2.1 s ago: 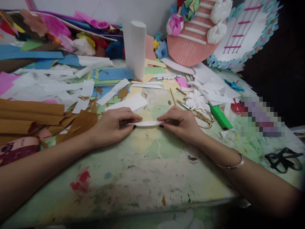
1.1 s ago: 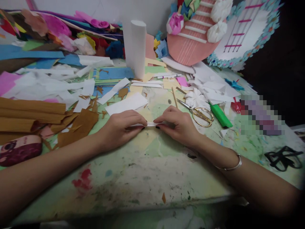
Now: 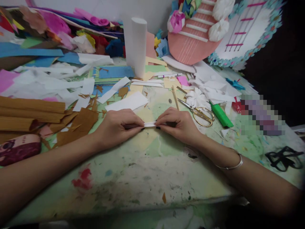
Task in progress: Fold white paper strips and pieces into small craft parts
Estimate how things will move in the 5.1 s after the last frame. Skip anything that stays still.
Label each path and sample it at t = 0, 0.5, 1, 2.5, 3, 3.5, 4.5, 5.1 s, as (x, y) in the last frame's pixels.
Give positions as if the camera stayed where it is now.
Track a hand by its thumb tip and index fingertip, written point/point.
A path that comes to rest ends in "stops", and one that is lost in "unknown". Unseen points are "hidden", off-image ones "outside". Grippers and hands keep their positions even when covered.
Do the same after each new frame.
narrow folded white paper strip: (150, 125) (151, 123) (149, 124) (151, 120) (153, 118) (149, 87) (146, 87) (147, 86)
left hand: (142, 126)/(144, 129) (145, 124)/(148, 124) (146, 126)/(149, 126) (141, 120)/(144, 120) (141, 118)/(140, 117) (137, 88)/(136, 89) (132, 85)/(138, 86) (137, 87)/(140, 86)
right hand: (159, 125)/(155, 127) (162, 123)/(158, 122) (154, 125)/(150, 127) (164, 119)/(158, 121) (167, 117)/(159, 117) (164, 92)/(157, 90) (161, 87)/(153, 87) (159, 87)/(152, 86)

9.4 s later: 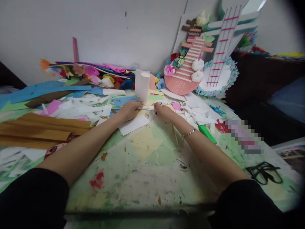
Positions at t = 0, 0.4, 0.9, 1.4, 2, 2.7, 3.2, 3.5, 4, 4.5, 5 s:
small white paper piece: (134, 123) (134, 123) (133, 124) (143, 131) (144, 132) (145, 134) (146, 136) stops
right hand: (159, 112)/(155, 108) (156, 131)/(152, 119) (159, 136)/(154, 127) (151, 139)/(147, 132) (152, 140)/(148, 138) (155, 143)/(151, 146) (158, 147)/(153, 151) (156, 147)/(152, 152) (153, 147)/(150, 150) (152, 147)/(151, 145) (153, 146)/(152, 145)

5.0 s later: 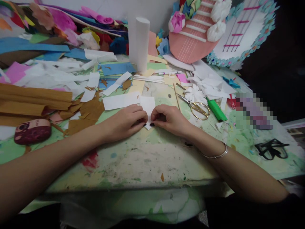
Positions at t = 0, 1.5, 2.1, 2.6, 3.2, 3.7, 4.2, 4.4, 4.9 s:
left hand: (144, 122)/(144, 124) (144, 122)/(144, 122) (145, 122)/(143, 121) (144, 128)/(147, 132) (139, 137)/(149, 131) (139, 135)/(149, 131) (140, 136)/(152, 129) stops
right hand: (154, 123)/(153, 122) (153, 122)/(150, 123) (152, 123)/(148, 125) (153, 123)/(149, 127) (155, 123)/(154, 123) (154, 123)/(154, 123) (154, 123)/(154, 123) (154, 123)/(154, 123) (156, 121)/(158, 121)

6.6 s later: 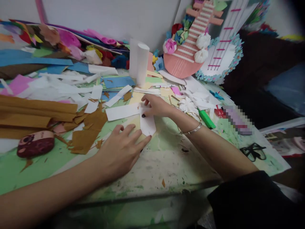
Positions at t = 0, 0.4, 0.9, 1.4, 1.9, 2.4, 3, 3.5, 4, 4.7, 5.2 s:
small white paper piece: (147, 120) (149, 112) (153, 120) (147, 124) (149, 126) stops
left hand: (139, 147)/(150, 138) (138, 136)/(143, 123) (142, 133)/(147, 127) (145, 139)/(148, 139) (144, 137)/(149, 140) (147, 138)/(149, 141) (147, 136)/(146, 137) (147, 136)/(146, 136) (144, 147)/(150, 143) (144, 150)/(150, 146) (143, 149)/(152, 144)
right hand: (145, 115)/(143, 104) (151, 102)/(150, 99) (160, 137)/(157, 129) (158, 138)/(155, 139) (157, 138)/(153, 140) (158, 136)/(152, 143) (156, 137)/(150, 131) (157, 137)/(149, 131) (158, 138)/(152, 133) stops

